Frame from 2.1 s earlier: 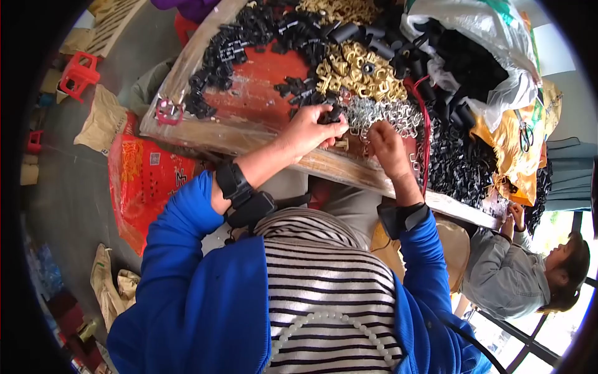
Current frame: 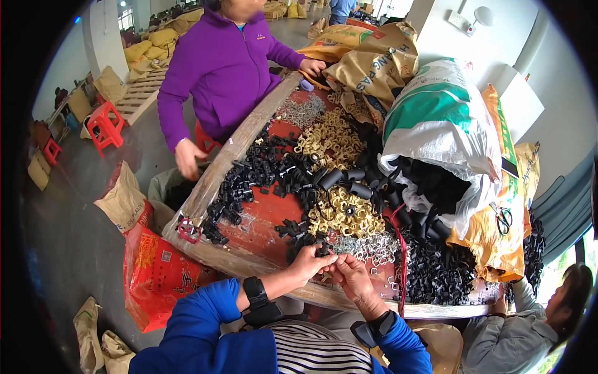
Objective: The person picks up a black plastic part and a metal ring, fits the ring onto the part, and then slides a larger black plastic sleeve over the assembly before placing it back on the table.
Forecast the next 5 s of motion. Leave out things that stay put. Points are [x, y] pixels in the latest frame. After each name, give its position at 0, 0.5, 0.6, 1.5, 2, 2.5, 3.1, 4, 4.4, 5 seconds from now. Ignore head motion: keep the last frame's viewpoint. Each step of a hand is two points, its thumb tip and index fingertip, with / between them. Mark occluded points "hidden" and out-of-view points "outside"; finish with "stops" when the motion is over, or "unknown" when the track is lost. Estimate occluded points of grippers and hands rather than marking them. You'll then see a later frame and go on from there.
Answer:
small black plastic part: [323, 251] [322, 252] [321, 253] [355, 280] [354, 285] [351, 288] [349, 280] [346, 284] [347, 282] [343, 288]
left hand: [335, 257]/[334, 257] [332, 257]/[331, 258] [332, 258]/[332, 259] [349, 277]/[356, 277] [351, 284]/[355, 285] [350, 287]/[354, 288] [343, 275]/[350, 277] [340, 283]/[346, 283] [340, 282]/[347, 280] [337, 286]/[342, 288]
right hand: [341, 259]/[337, 264] [334, 264]/[334, 262] [334, 266]/[336, 263] [356, 291]/[359, 287] [355, 296]/[356, 291] [352, 296]/[353, 292] [350, 295]/[352, 285] [338, 303]/[343, 285] [340, 301]/[347, 285] [333, 309]/[341, 289]

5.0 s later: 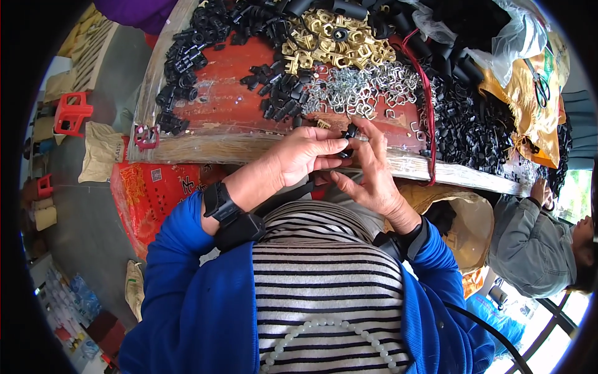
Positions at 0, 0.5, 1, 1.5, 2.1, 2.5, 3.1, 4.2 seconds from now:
right hand: [339, 172]/[345, 141] [349, 166]/[350, 141] [346, 179]/[345, 153] [345, 168]/[348, 139] [348, 183]/[353, 154] [345, 179]/[351, 145] [347, 181]/[352, 146] [350, 178]/[349, 149]

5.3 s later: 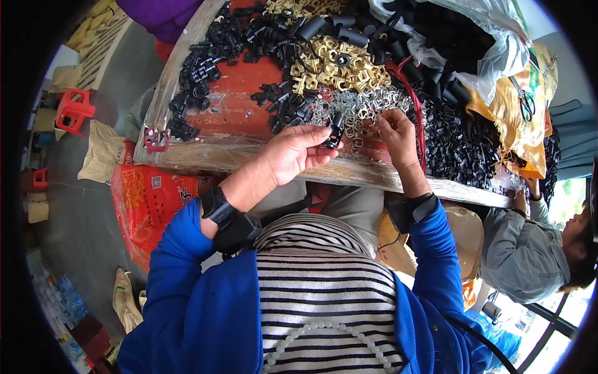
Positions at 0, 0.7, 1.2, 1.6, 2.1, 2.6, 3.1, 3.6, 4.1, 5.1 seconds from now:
small black plastic part: [335, 131] [352, 111] [352, 133] [356, 141] [357, 139] [336, 139] [283, 106] [268, 76] [285, 85] [316, 111]
silver metal ring: [377, 122] [363, 123] [367, 138] [363, 145] [358, 147] [339, 142] hidden hidden hidden hidden
gold plastic clip: hidden hidden hidden hidden hidden hidden hidden [288, 87] [296, 95] [322, 108]
left hand: [323, 129]/[335, 134] [338, 110]/[348, 112] [338, 131]/[349, 132] [342, 139]/[354, 138] [346, 137]/[356, 142] [323, 137]/[335, 141] [273, 103]/[282, 105] [262, 78]/[267, 79] [276, 84]/[283, 82] [308, 102]/[317, 109]
right hand: [379, 116]/[379, 119] [371, 123]/[369, 127] [373, 142]/[371, 145] [364, 147]/[366, 149] [359, 152]/[367, 152] [349, 146]/[350, 138] [309, 93]/[301, 85] [299, 94]/[290, 81] [302, 97]/[305, 90] [326, 103]/[329, 104]

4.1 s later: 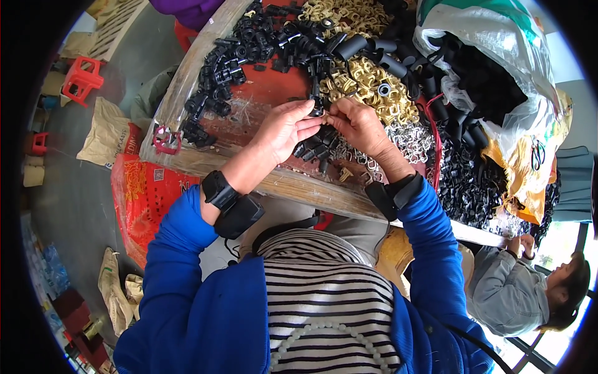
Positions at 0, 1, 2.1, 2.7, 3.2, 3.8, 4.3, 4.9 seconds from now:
small black plastic part: [316, 106] [346, 143] [328, 124] [326, 135] [327, 152] [316, 130] [316, 143] [300, 129]
gold plastic clip: [325, 118] [353, 142] [329, 125] [327, 136] [328, 154] [316, 133] [316, 146] [300, 130]
gold plastic clip: [345, 174] [345, 174] [345, 174] [345, 174] [350, 167] [421, 126] [457, 168] hidden
left hand: [306, 103]/[313, 102] [340, 134]/[347, 140] [319, 121]/[330, 125] [317, 132]/[328, 134] [321, 150]/[331, 153] [308, 131]/[320, 134] [307, 144]/[318, 145] [291, 131]/[303, 132]
right hand: [331, 121]/[335, 114] [360, 139]/[361, 139] [385, 124]/[386, 119] [360, 165]/[359, 157] [353, 171]/[353, 159] [420, 129]/[421, 127] [455, 168]/[455, 166] [391, 129]/[394, 120]

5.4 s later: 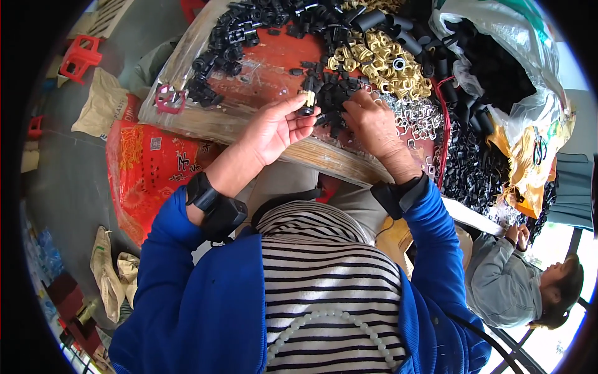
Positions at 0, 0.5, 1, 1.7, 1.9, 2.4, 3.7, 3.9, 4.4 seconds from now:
small black plastic part: [307, 99] [325, 100] [359, 96] [372, 121] [371, 129] [379, 146] [348, 134] [370, 139] [384, 146]
gold plastic clip: [308, 98] [325, 102] [359, 104] [363, 123] [363, 128] [376, 148] [344, 136] [366, 141] [382, 148]
small metal spring: hidden [367, 95] [373, 115] hidden hidden hidden hidden hidden hidden
black plastic sleeve: hidden hidden hidden hidden hidden hidden [456, 109] [453, 134] [406, 152]
left hand: [299, 96]/[310, 99] [317, 99]/[327, 101] [354, 103]/[358, 103] [358, 122]/[363, 126] [359, 122]/[364, 130] [367, 137]/[372, 149] [337, 125]/[344, 130] [366, 131]/[372, 131] [385, 139]/[387, 140]
right hand: [350, 116]/[349, 105] [365, 104]/[363, 104] [378, 118]/[370, 120] [369, 135]/[378, 128] [368, 138]/[381, 124] [375, 157]/[387, 140] [449, 118]/[465, 113] [445, 142]/[461, 134] [403, 158]/[420, 144]

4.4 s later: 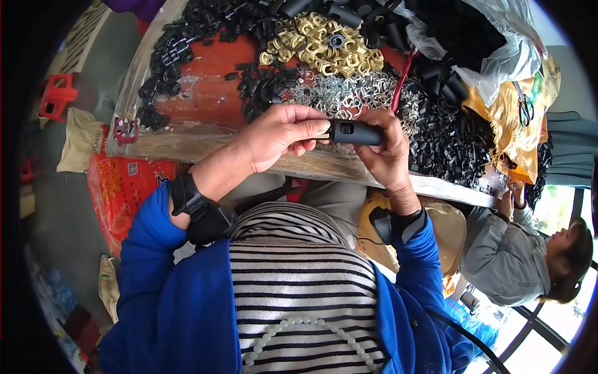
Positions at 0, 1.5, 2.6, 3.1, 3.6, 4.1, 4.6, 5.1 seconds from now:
small black plastic part: [326, 132] [322, 120] hidden [346, 136] [348, 125] hidden hidden hidden
black plastic sleeve: [357, 133] [351, 133] [354, 150] [360, 164] [361, 149] [334, 179] [319, 157] [324, 189]
left hand: [324, 123]/[330, 124] [330, 118]/[337, 108] [343, 132]/[346, 112] [348, 165]/[351, 135] [347, 146]/[349, 126] [335, 129]/[337, 97] [338, 104]/[354, 105] [357, 143]/[369, 118]
right hand: [357, 140]/[370, 121] [349, 144]/[372, 112] [370, 169]/[340, 111] [382, 174]/[356, 114] [383, 141]/[355, 111] [338, 171]/[326, 156] [315, 159]/[309, 139] [323, 192]/[312, 151]

